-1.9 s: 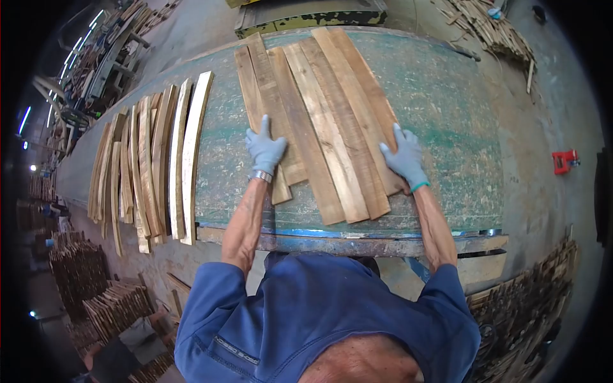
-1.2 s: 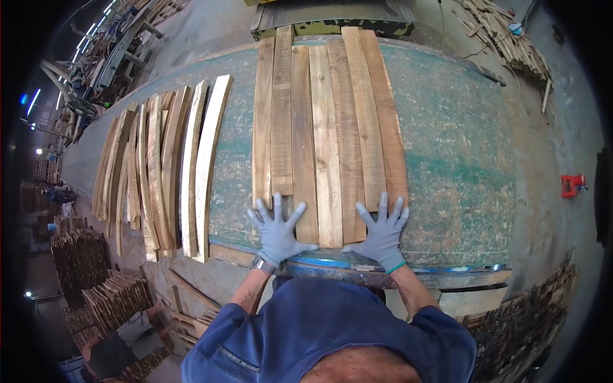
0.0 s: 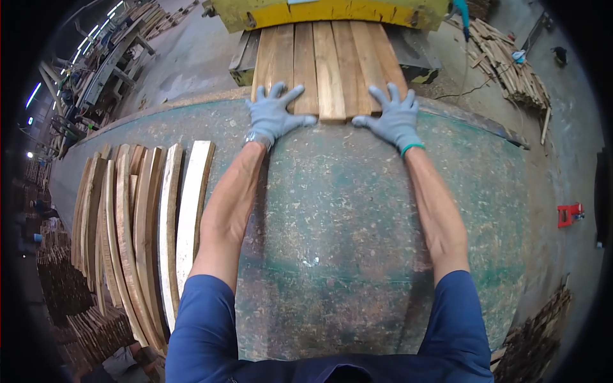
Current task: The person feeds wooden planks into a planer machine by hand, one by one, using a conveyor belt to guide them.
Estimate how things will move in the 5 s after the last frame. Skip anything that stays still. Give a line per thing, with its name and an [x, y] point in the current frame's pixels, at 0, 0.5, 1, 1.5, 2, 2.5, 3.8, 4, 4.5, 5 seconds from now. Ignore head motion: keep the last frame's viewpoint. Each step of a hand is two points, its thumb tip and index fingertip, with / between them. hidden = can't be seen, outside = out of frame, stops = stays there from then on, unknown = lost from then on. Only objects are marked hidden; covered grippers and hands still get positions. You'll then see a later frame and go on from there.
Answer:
batch of seven wooden planks: [328, 67] [316, 63] [302, 48] [273, 46] [273, 46] [273, 46] hidden hidden hidden hidden
reddish-brown wooden plank: hidden hidden hidden hidden [242, 268] [312, 278] [385, 292] stops
wooden plank with one pale face: hidden hidden hidden hidden hidden [243, 239] [274, 294] [274, 294] [274, 294] [274, 289]
knotty brown wooden plank: hidden hidden hidden hidden [179, 238] [235, 266] [249, 299] [245, 295] stops
rough-sawn tan wooden plank: hidden hidden hidden [137, 246] [212, 239] [275, 280] [192, 275] [180, 270] [201, 274] [220, 279]
left hand: [314, 125]/[299, 89] [312, 97]/[298, 64] [282, 96]/[267, 59] [123, 252]/[123, 255] [224, 265]/[192, 255] [281, 288]/[248, 254] [254, 308]/[242, 283] [217, 310]/[193, 287] [198, 300]/[174, 274] [193, 308]/[173, 284]
right hand: [355, 122]/[374, 87] [352, 88]/[368, 60] [349, 69]/[367, 49] [205, 292]/[204, 254] [204, 337]/[239, 294] [293, 330]/[334, 294] [332, 360]/[352, 334] [336, 355]/[364, 346] [296, 382]/[295, 360] [295, 370]/[305, 352]

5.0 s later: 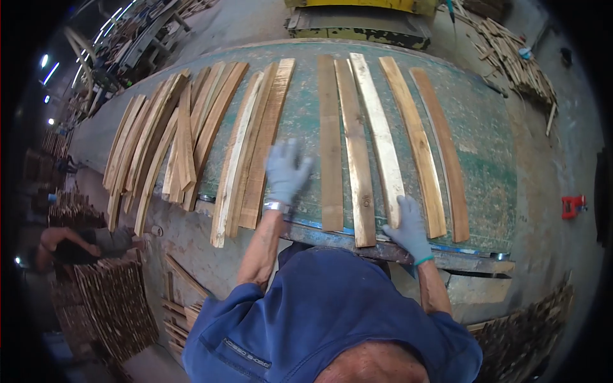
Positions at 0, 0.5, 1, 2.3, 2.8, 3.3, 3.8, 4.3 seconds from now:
reddish-brown wooden plank: [446, 148] [446, 148] [418, 142] [368, 59] [357, 21] [354, 20] [341, 14] hidden
golden wooden plank: [419, 142] [419, 142] [401, 141] [352, 59] [346, 22] [344, 21] [334, 17] hidden
wooden plank with one pale face: [382, 137] [385, 140] [385, 140] [337, 65] [337, 25] [336, 24] [325, 20] hidden
knotty brown wooden plank: [356, 148] [356, 148] [356, 148] [324, 70] [326, 28] [329, 26] [314, 22] hidden
rough-sawn tan wooden plank: [330, 142] [330, 142] [330, 142] [307, 70] [314, 28] [317, 27] [304, 23] hidden
orange-brown wooden plank: [265, 139] [265, 139] [280, 145] [292, 71] [302, 28] [307, 27] [293, 24] hidden
bunch of mixed wooden planks: [238, 153] [221, 140] [230, 143] [230, 143] [230, 143] [230, 143] [230, 143] [257, 131]
left hand: [306, 160]/[292, 138] [245, 153]/[226, 133] [274, 169]/[261, 155] [320, 139]/[315, 111] [324, 56]/[319, 39] [327, 46]/[322, 30] [240, 62]/[228, 47] [231, 98]/[217, 103]
right hand: [387, 230]/[400, 197] [422, 207]/[440, 185] [411, 188]/[424, 173] [340, 131]/[354, 104] [339, 51]/[350, 37] [350, 42]/[356, 28] [334, 36]/[339, 20] [222, 167]/[236, 134]

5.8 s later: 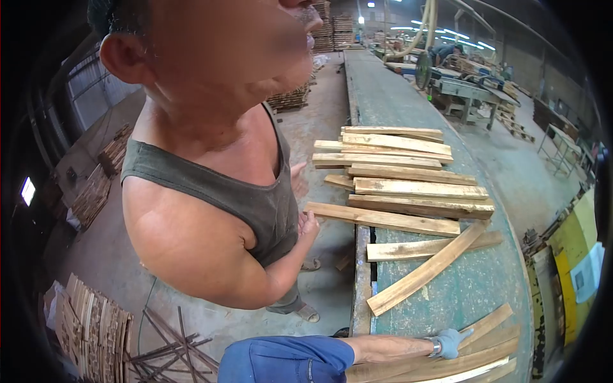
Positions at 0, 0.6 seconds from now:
bunch of mixed wooden planks: [441, 364] [431, 372]
left hand: [451, 352]/[471, 327] [450, 322]/[467, 306]

